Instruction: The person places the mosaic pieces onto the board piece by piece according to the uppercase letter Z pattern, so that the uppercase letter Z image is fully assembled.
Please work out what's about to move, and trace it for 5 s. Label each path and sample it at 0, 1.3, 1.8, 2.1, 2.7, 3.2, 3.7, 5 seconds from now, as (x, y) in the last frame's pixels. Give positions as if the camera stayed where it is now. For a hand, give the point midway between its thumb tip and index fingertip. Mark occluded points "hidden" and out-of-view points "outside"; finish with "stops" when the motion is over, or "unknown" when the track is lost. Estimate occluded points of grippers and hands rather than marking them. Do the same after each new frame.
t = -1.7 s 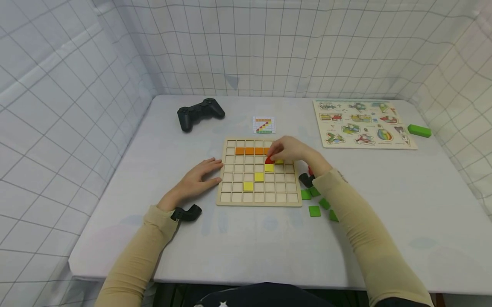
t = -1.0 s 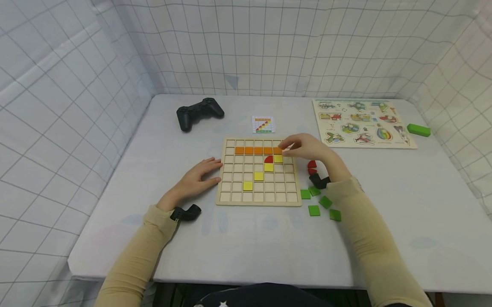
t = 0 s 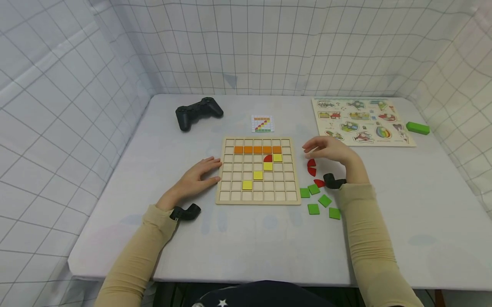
red quarter-circle mosaic piece: (311, 163) (311, 163) (312, 162) (311, 162) (287, 154) (259, 160) (259, 167) (258, 167)
right hand: (297, 152) (304, 160) (305, 161) (303, 163) (282, 152) (255, 157) (252, 162) (275, 151)

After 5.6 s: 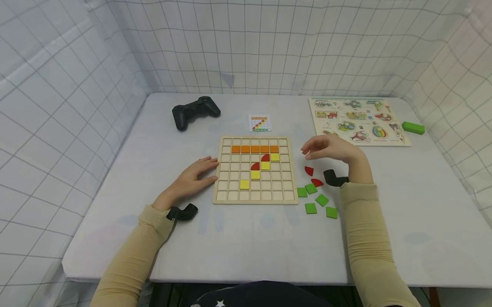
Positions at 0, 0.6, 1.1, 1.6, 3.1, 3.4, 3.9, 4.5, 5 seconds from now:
red quarter-circle mosaic piece: (310, 171) (310, 171) (309, 171) (308, 171) (271, 167) (250, 171) (245, 176) stops
right hand: (296, 154) (302, 164) (302, 166) (300, 169) (264, 166) (244, 169) (239, 173) (262, 162) (289, 163)

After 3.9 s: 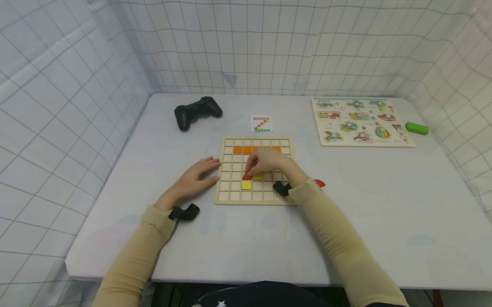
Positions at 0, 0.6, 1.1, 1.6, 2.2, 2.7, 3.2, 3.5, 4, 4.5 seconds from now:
right hand: (241, 173) (264, 162) (291, 164) (303, 171) (307, 179) stops

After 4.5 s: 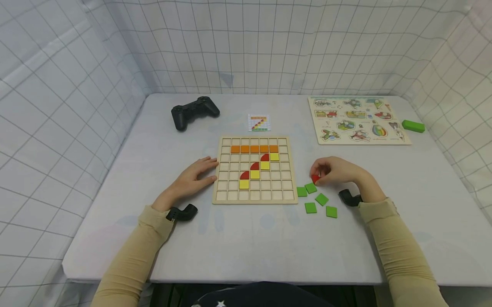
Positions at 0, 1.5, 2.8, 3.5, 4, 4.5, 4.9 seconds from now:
red quarter-circle mosaic piece: (315, 178) (233, 182) stops
right hand: (306, 180) (225, 180) (274, 161) (298, 175) (299, 179) (300, 182) (300, 184)

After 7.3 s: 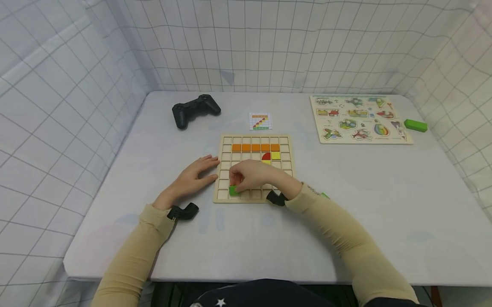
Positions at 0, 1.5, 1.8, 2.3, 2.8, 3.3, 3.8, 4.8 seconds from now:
green square mosaic piece: (303, 191) (303, 191) (303, 191) (303, 191) (303, 191) (303, 191) (304, 187) (309, 182)
right hand: (227, 188) (286, 174) (292, 177) (297, 184) (297, 187) (296, 189) (297, 187) (303, 181)

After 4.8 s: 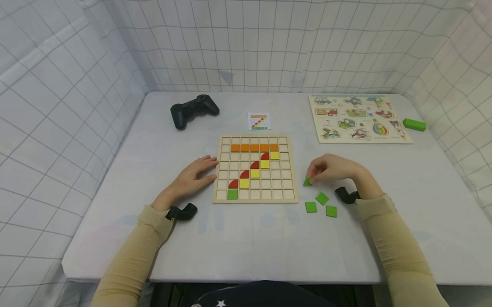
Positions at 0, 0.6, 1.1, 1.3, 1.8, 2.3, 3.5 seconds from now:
green square mosaic piece: (308, 182) (274, 179) (249, 189) (246, 191) (244, 194) stops
right hand: (302, 181) (268, 177) (241, 186) (239, 188) (236, 188) (256, 166) (308, 184)

